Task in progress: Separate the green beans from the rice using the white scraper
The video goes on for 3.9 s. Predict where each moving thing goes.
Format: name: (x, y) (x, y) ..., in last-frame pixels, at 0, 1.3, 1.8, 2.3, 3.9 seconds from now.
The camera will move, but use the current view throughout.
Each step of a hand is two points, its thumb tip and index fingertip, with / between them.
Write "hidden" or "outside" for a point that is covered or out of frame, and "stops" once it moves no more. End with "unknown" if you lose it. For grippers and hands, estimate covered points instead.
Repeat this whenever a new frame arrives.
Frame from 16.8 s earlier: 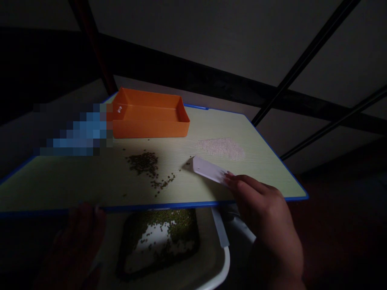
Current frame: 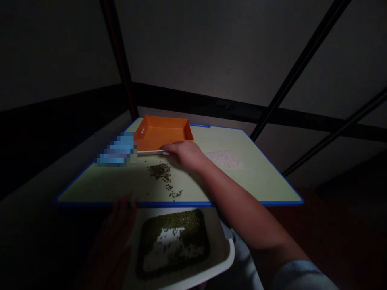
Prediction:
white plastic scraper: (151, 153) (173, 174) (179, 147) (179, 153) (202, 167)
pile of green beans: (161, 172) (167, 184) stops
left hand: (136, 239)/(136, 212) (120, 231)/(129, 208) (122, 238)/(130, 210) unknown
right hand: (167, 152)/(161, 152) (191, 171)/(182, 175) (190, 144)/(186, 144) (189, 145)/(184, 145) (213, 157)/(207, 157)

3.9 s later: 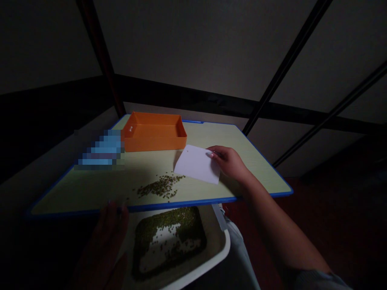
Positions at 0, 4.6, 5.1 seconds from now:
white plastic scraper: (197, 164) (202, 180) (202, 180)
right hand: (208, 154)/(202, 154) (206, 167)/(205, 167) (206, 169)/(208, 171)

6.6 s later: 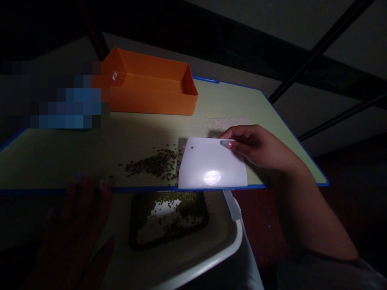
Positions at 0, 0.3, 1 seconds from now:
white plastic scraper: (213, 163) (214, 158) (239, 203)
left hand: (106, 237)/(103, 191) (108, 237)/(105, 191) (119, 240)/(100, 195)
right hand: (219, 146)/(221, 149) (224, 141)/(226, 144) (289, 219)/(268, 207)

